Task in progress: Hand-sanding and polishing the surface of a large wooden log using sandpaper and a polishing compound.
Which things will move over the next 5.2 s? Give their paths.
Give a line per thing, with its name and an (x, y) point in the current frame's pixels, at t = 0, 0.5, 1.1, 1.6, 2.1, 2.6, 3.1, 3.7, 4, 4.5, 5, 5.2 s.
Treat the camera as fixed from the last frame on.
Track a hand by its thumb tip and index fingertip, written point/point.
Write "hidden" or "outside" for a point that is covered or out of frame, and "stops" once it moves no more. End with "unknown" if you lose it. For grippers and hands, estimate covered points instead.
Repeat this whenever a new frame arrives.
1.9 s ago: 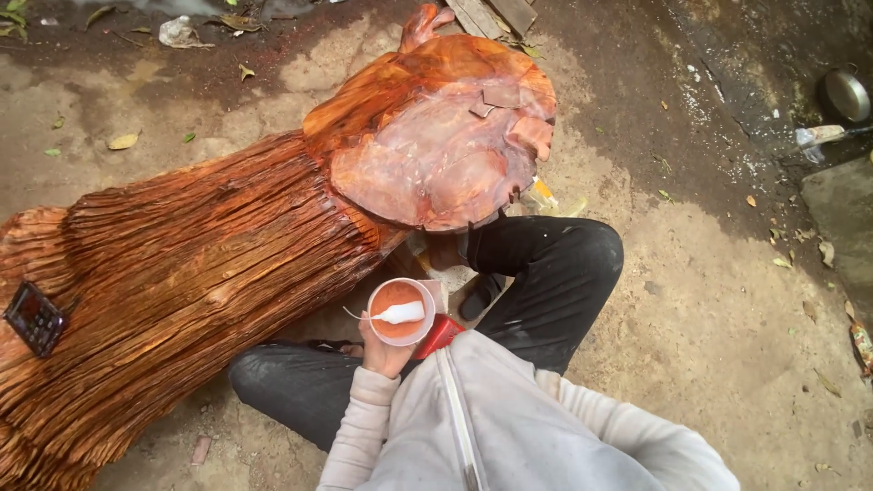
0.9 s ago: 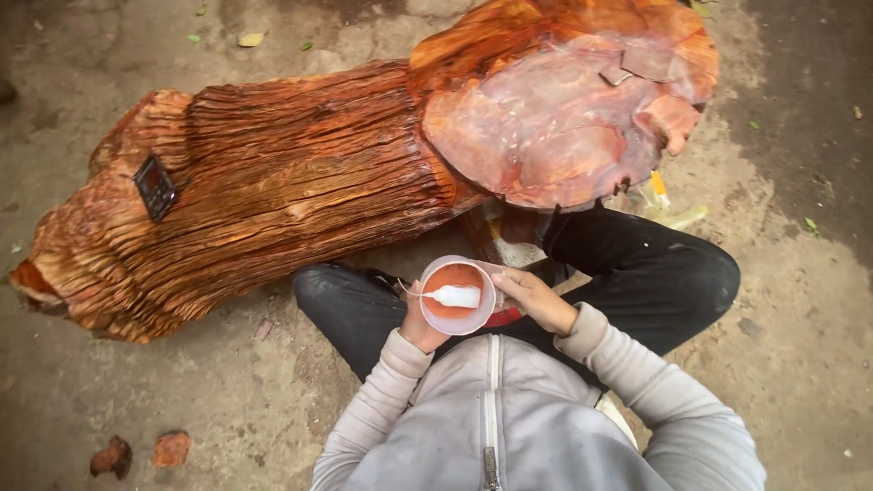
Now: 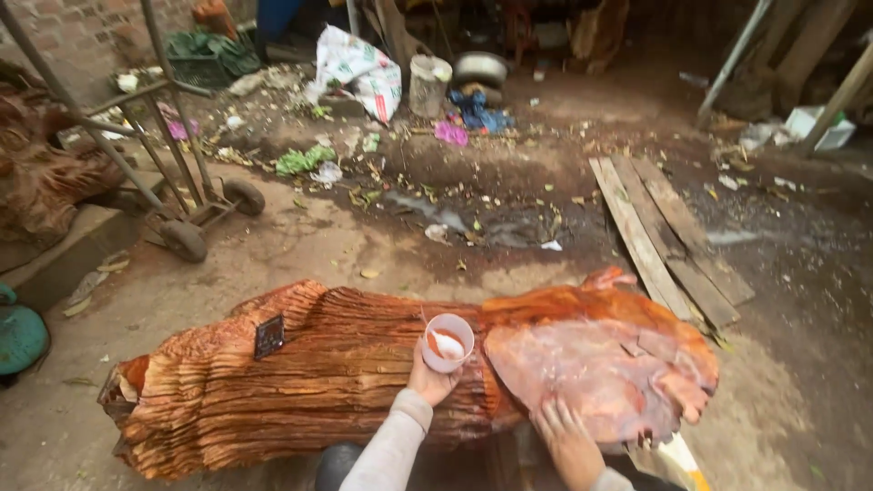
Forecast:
plastic cup of orange powder with small white bottle: (447, 341) (461, 331) (463, 336) (459, 340) (459, 342) (468, 338) stops
small brown sandpaper piece: hidden hidden hidden hidden hidden (594, 366) (573, 415) (553, 411) (576, 357) (566, 409) (555, 413) (571, 387)
left hand: (419, 338)/(454, 340) (433, 326)/(470, 329) (435, 336)/(471, 332) (433, 336)/(468, 336) (433, 340)/(467, 339) (436, 337)/(472, 337) stops
right hand: (550, 437)/(536, 411) (550, 431)/(536, 402) (533, 427)/(522, 397) (530, 422)/(530, 395) (529, 443)/(528, 409) (596, 377)/(589, 358) (565, 420)/(578, 400) (542, 396)/(560, 409) (569, 357)/(565, 350) (561, 416)/(552, 401) (555, 397)/(555, 387) (569, 383)/(562, 373)

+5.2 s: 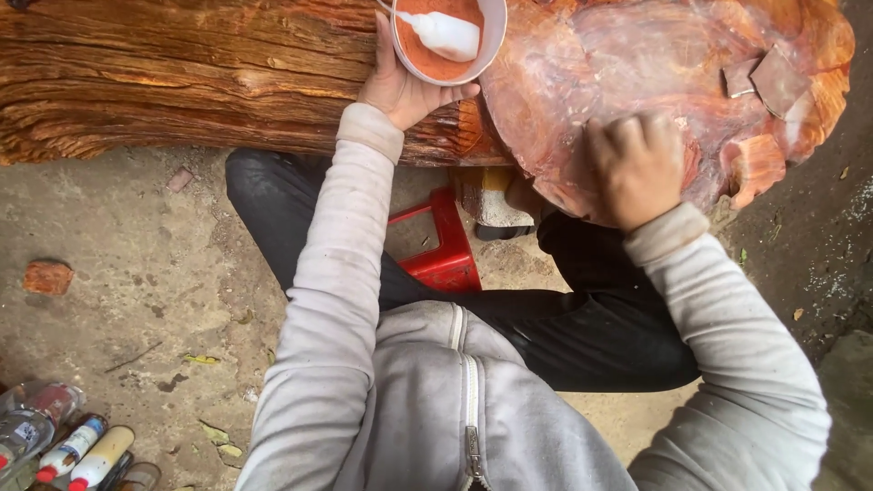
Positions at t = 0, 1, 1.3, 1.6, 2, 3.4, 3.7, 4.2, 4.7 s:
plastic cup of orange powder with small white bottle: (447, 31) (452, 29) (450, 29) (449, 30) (445, 24) (438, 21) (433, 23) (437, 120) (449, 212)
small brown sandpaper piece: (600, 143) (620, 118) (623, 119) (628, 105) (569, 131) (624, 94) (621, 85) (649, 90) hidden
left hand: (378, 23)/(462, 16) (376, 22)/(463, 13) (376, 25)/(462, 16) (375, 24)/(462, 15) (374, 28)/(458, 16) (377, 25)/(456, 13) (375, 25)/(452, 18) (383, 105)/(445, 94) (426, 193)/(450, 198)
right hand: (600, 133)/(598, 118) (595, 131)/(588, 127) (603, 125)/(595, 115) (600, 106)/(602, 94) (555, 137)/(555, 113) (611, 95)/(608, 74) (638, 85)/(628, 58) (634, 98)/(631, 66) unknown

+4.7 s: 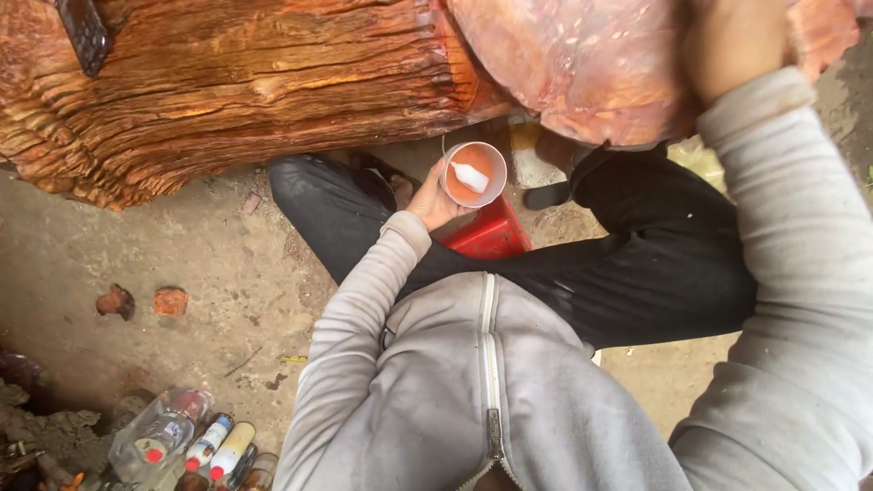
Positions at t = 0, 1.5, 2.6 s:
plastic cup of orange powder with small white bottle: (473, 175) hidden (538, 132)
left hand: (445, 158)/(474, 161) (520, 112)/(530, 116) (446, 188)/(453, 174)

